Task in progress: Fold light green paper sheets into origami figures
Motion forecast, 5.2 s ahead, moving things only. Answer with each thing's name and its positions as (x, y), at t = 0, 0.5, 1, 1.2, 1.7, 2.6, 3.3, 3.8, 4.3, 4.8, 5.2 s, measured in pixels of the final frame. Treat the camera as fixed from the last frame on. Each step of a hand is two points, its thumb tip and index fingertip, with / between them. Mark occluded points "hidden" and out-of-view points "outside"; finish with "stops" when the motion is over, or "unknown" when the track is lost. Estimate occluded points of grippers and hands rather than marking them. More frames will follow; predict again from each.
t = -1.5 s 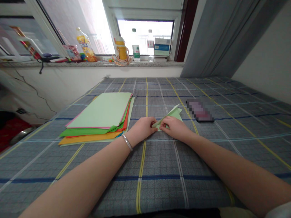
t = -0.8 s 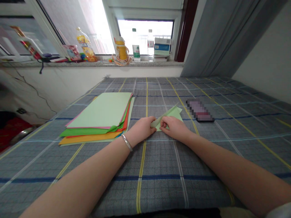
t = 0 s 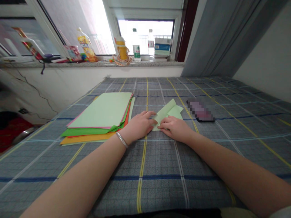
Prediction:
folded light green paper: (168, 113) (169, 113) (169, 113) (169, 113) (168, 113) (167, 113) (167, 115) (166, 116) (169, 118) stops
left hand: (153, 126)/(157, 124) (159, 128)/(160, 119) (157, 131)/(160, 132) (157, 132)/(161, 133) (156, 132)/(156, 134) (154, 133)/(157, 134) (160, 130)/(155, 130) (158, 126)/(156, 115) (159, 130)/(165, 124) (160, 130)/(165, 123) (158, 131)/(166, 126)
right hand: (161, 130)/(159, 130) (162, 130)/(161, 130) (164, 130)/(162, 131) (164, 130)/(162, 132) (166, 131)/(165, 134) (167, 132)/(164, 133) (171, 118)/(172, 117) (171, 121)/(171, 119) (173, 120)/(176, 112) (172, 120)/(170, 117) (177, 117)/(175, 114)

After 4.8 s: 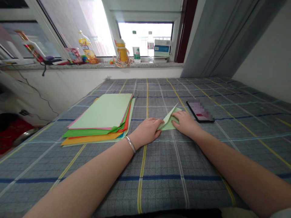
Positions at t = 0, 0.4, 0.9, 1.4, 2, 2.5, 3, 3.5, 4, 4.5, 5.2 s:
folded light green paper: (169, 119) (170, 120) (170, 119) (170, 111) (161, 114) (157, 114) (157, 116) (154, 114) stops
left hand: (160, 130)/(164, 123) (158, 132)/(165, 126) (162, 132)/(163, 129) (159, 123)/(164, 118) (156, 122)/(160, 120) (160, 129)/(167, 122) (163, 131)/(168, 128) (163, 132)/(167, 126) (164, 135)/(170, 124) (163, 138)/(168, 124) (165, 142)/(167, 131)
right hand: (172, 121)/(170, 117) (177, 117)/(175, 114) (174, 122)/(171, 119) (185, 106)/(179, 109) (169, 121)/(167, 116) (168, 127)/(163, 117) (168, 130)/(165, 125) (168, 130)/(170, 130) (169, 129)/(174, 129) (169, 126)/(174, 128) (173, 125)/(170, 123)

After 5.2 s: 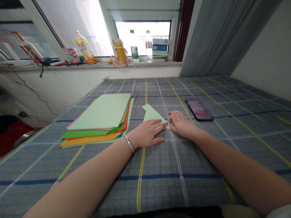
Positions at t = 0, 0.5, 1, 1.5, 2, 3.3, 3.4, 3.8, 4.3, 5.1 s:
folded light green paper: (152, 116) (152, 115) (152, 114) (153, 115) (153, 115) (153, 112) (150, 109) (164, 125) (169, 130) (157, 123)
left hand: (164, 141)/(166, 130) (166, 139)/(169, 129) (166, 137)/(169, 130) (162, 134)/(166, 130) (155, 132)/(162, 128) (154, 115)/(145, 104) (153, 114)/(148, 104) (158, 127)/(168, 123) (168, 145)/(180, 136) (167, 135)/(168, 122)
right hand: (172, 124)/(169, 122) (168, 125)/(167, 113) (170, 127)/(167, 111) (175, 128)/(169, 112) (176, 129)/(166, 115) (165, 125)/(168, 124) (166, 123)/(169, 122) (171, 117)/(169, 116) (169, 118)/(164, 115) (169, 120)/(164, 116)

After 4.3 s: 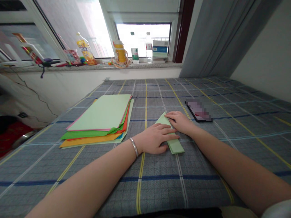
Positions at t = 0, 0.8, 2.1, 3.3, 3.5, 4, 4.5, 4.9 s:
folded light green paper: (169, 131) (157, 124) (155, 121) (156, 122) (156, 122) (154, 121) stops
left hand: (168, 146)/(180, 137) (167, 136)/(168, 123) (163, 130)/(166, 123) (162, 130)/(164, 121) (161, 128)/(164, 121) stops
right hand: (169, 119)/(164, 116) (169, 121)/(164, 117) (169, 133)/(163, 122) (171, 127)/(166, 127) (173, 130)/(166, 126) (167, 127)/(168, 128) (167, 125)/(169, 126) (167, 123)/(167, 116)

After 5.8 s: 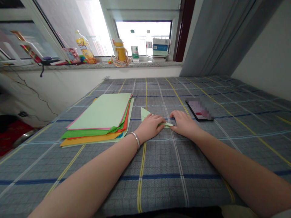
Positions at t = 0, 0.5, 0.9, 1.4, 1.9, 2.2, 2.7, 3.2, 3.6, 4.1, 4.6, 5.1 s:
folded light green paper: (154, 119) (154, 119) (154, 119) (155, 119) (155, 120) (156, 120) (157, 120) (158, 119) (153, 111) (156, 110) (168, 107) (171, 115)
left hand: (165, 126)/(166, 124) (162, 126)/(167, 124) (160, 127)/(167, 129) (158, 129)/(167, 131) (156, 128)/(161, 130) (153, 128)/(159, 130) (156, 128)/(161, 124) (160, 127)/(160, 115) (161, 121)/(161, 117) (160, 117)/(162, 117) (161, 119)/(163, 115) (163, 128)/(167, 122)
right hand: (171, 125)/(171, 118) (175, 127)/(170, 124) (171, 124)/(170, 125) (168, 126)/(168, 120) (173, 125)/(171, 119) (175, 125)/(171, 119) (168, 124)/(170, 123) (165, 127)/(169, 126) (167, 124)/(167, 122) (169, 124)/(165, 124) (168, 124)/(164, 127) (166, 131)/(165, 132)

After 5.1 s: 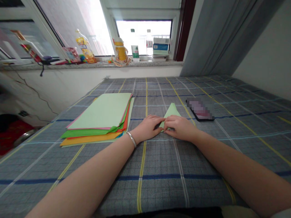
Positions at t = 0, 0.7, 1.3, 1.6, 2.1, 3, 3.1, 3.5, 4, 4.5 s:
left hand: (163, 128)/(168, 122) (157, 131)/(164, 125) (161, 131)/(164, 125) (162, 131)/(163, 126) (159, 132)/(163, 127) (156, 133)/(156, 135) (156, 132)/(159, 133) (155, 132)/(161, 135) (154, 132)/(158, 136) (155, 131)/(157, 136)
right hand: (166, 131)/(165, 132) (164, 129)/(166, 130) (164, 128)/(166, 129) (165, 129)/(166, 130) (164, 127)/(164, 123) (166, 127)/(162, 122) (166, 127)/(162, 122) (161, 131)/(162, 116) (166, 129)/(166, 112) (170, 129)/(169, 113)

